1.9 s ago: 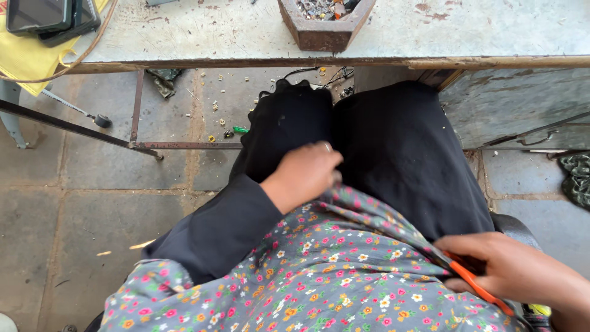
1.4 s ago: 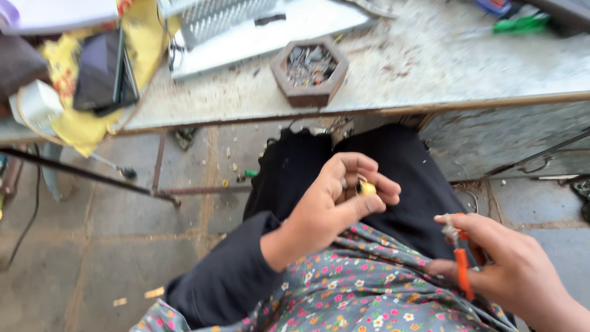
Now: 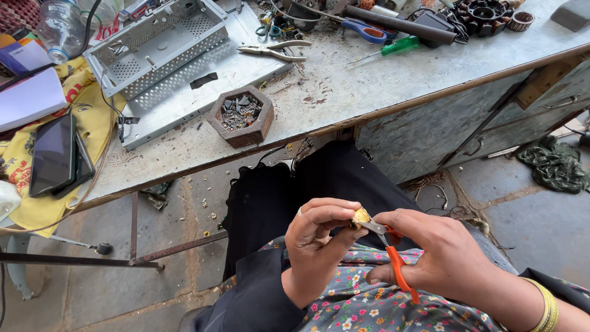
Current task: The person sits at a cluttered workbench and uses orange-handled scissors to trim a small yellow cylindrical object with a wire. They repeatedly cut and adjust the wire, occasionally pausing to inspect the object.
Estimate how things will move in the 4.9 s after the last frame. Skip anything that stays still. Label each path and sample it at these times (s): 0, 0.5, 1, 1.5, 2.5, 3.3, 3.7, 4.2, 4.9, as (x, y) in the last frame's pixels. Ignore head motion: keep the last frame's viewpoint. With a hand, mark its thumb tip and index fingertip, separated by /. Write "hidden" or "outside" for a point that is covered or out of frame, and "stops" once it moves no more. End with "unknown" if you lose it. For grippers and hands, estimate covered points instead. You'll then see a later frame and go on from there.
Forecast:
orange-handled scissors: (391, 248) (397, 250) (395, 250) (398, 247) (403, 235) (400, 236) (397, 232) (398, 228) (383, 224)
small yellow cylindrical component: (360, 218) (365, 219) (366, 219) (364, 214) (357, 205) (360, 204) (366, 205) (363, 206) (357, 218)
left hand: (361, 231)/(351, 213) (361, 225)/(357, 219) (363, 224)/(358, 215) (365, 222)/(361, 211) (347, 206)/(358, 192) (354, 207)/(361, 192) (355, 207)/(366, 194) (359, 211)/(368, 198) (378, 221)/(378, 203)
right hand: (371, 282)/(373, 221) (378, 286)/(379, 226) (379, 280)/(403, 248) (376, 269)/(392, 244) (383, 264)/(392, 213) (378, 258)/(402, 239) (379, 258)/(387, 209) (382, 241)/(410, 229) (378, 242)/(381, 198)

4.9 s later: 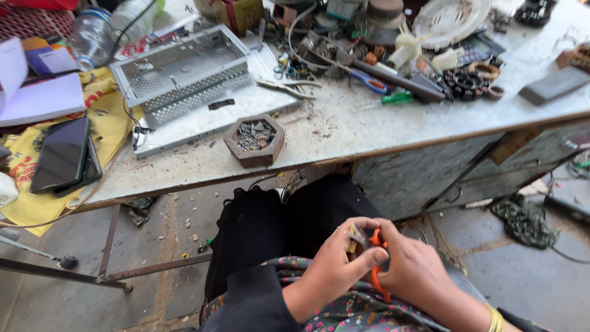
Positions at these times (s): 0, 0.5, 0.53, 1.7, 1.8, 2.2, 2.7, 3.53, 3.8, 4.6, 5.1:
orange-handled scissors: (374, 251) (356, 239) (355, 238) (360, 127) stops
small yellow cylindrical component: (353, 242) (334, 222) (334, 221) (319, 214) (323, 219) (336, 235) (341, 245) (339, 241) (342, 239) stops
left hand: (372, 245)/(373, 229) (351, 231)/(355, 222) (351, 230)/(354, 219) (321, 218)/(315, 207) (325, 225)/(318, 213) (331, 244)/(332, 225) (341, 254)/(333, 235) (337, 243)/(331, 232) (341, 245)/(332, 235) (344, 249)/(338, 234) (349, 251)/(343, 228)
right hand: (369, 269)/(374, 227) (359, 262)/(362, 214) (358, 258)/(362, 211) (334, 226)/(327, 210) (339, 229)/(334, 216) (356, 227)/(355, 218) (354, 247)/(355, 240) (354, 244)/(354, 236) (353, 242)/(357, 234) (355, 242)/(360, 237) (360, 239)/(357, 229)

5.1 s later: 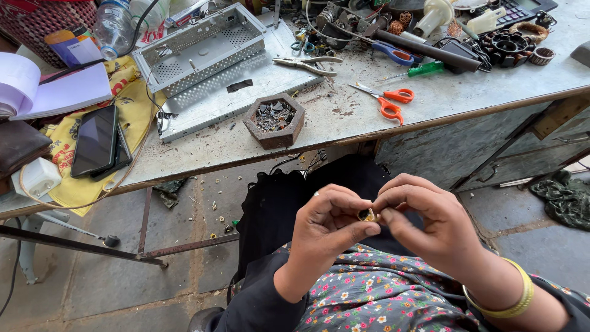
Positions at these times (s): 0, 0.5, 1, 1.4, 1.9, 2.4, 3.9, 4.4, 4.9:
small yellow cylindrical component: (368, 216) (365, 215) (364, 211) (358, 208) (368, 211) (361, 216) (370, 223) (371, 222) (354, 206)
left hand: (371, 228)/(365, 206) (373, 225)/(366, 204) (363, 217)/(364, 197) (366, 220)/(359, 195) (372, 218)/(371, 196) (369, 221)/(360, 202) (371, 236)/(371, 211) (371, 237)/(375, 210) (342, 198)/(357, 194)
right hand: (383, 217)/(379, 206) (376, 213)/(381, 208) (383, 214)/(382, 215) (381, 221)/(377, 199) (389, 214)/(382, 206) (390, 227)/(382, 217) (397, 209)/(397, 203) (378, 230)/(380, 215) (380, 126)/(383, 106)

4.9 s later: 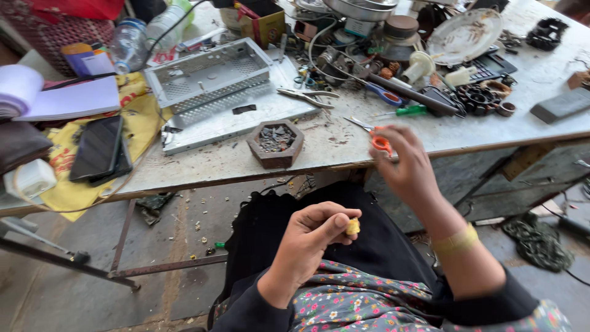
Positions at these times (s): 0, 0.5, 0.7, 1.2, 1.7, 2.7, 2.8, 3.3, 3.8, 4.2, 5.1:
orange-handled scissors: (376, 136) (380, 144) (387, 152) (398, 178) (362, 247) (367, 262) (368, 260) (372, 277) (375, 278) (370, 271) (381, 244)
small yellow cylindrical component: (352, 226) (331, 201) (325, 196) (324, 204) (337, 228) (340, 236) (339, 238) (341, 238) (352, 243) (349, 233) (347, 233)
left hand: (342, 218)/(355, 215) (315, 198)/(330, 191) (310, 196)/(323, 187) (316, 211)/(320, 191) (338, 237)/(333, 220) (343, 249)/(336, 225) (341, 249)/(336, 227) (336, 245)/(343, 227) (349, 251)/(357, 237) (348, 243)/(354, 225) (342, 235)/(350, 225)
right hand: (375, 156)/(378, 139) (384, 150)/(390, 132) (395, 159)/(397, 138) (395, 198)/(390, 170) (368, 278)/(358, 217) (363, 283)/(357, 247) (364, 283)/(358, 246) (395, 315)/(360, 296) (405, 316)/(349, 287) (378, 312)/(352, 285) (369, 273)/(374, 213)

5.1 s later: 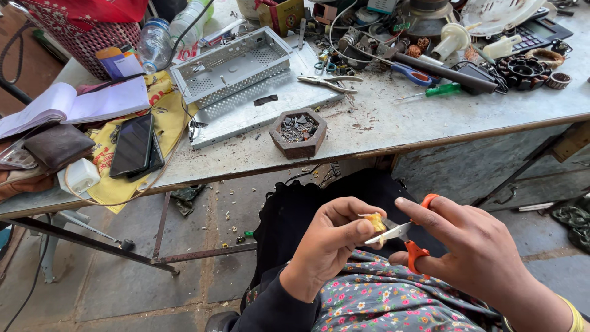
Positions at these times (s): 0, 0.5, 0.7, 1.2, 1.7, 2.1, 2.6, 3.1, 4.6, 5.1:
orange-handled scissors: (410, 233) (411, 247) (416, 243) (409, 249) (400, 251) (381, 253) (385, 141) (402, 106) stops
small yellow cylindrical component: (373, 222) (379, 232) (378, 225) (373, 215) (398, 248) (375, 238) (331, 170) (351, 187) (398, 221) (405, 223)
left hand: (368, 224)/(377, 214) (371, 231)/(376, 220) (371, 228)/(376, 216) (364, 216)/(371, 203) (392, 258)/(403, 243) (372, 243)/(382, 233) (328, 179)/(331, 164) (347, 193)/(350, 176) (393, 235)/(397, 207) (402, 232)/(408, 215)
right hand: (398, 263)/(402, 201) (401, 275)/(407, 219) (405, 269)/(414, 226) (408, 285)/(395, 260) (395, 292)/(379, 229) (399, 287)/(362, 233) (389, 131)/(397, 127) (383, 159)/(381, 144) (407, 230)/(410, 215) (422, 217)/(422, 214)

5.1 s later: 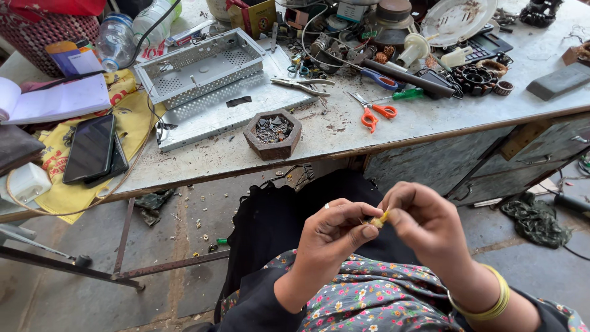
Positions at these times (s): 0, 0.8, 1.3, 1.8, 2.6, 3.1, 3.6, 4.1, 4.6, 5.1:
small yellow cylindrical component: (376, 222) (358, 206) (360, 215) (366, 217) (366, 225) (358, 207) (363, 205) (360, 214) (363, 208) (377, 220)
strip of yellow tape: hidden hidden hidden hidden (382, 212) (373, 221) (386, 198) (386, 211) (425, 189) hidden
left hand: (374, 230)/(379, 214) (358, 214)/(360, 202) (366, 224)/(366, 209) (365, 223)/(359, 213) (368, 233)/(368, 203) (357, 214)/(358, 199) (352, 204)/(364, 194) (364, 223)/(363, 200) (358, 213)/(367, 193) (368, 227)/(374, 212)
right hand: (392, 215)/(392, 213) (366, 226)/(369, 206) (375, 222)/(376, 213) (373, 220)/(377, 214) (391, 212)/(389, 207) (379, 223)/(383, 217) (401, 199)/(396, 196) (391, 212)/(394, 205) (445, 171)/(445, 167) (392, 220)/(390, 206)

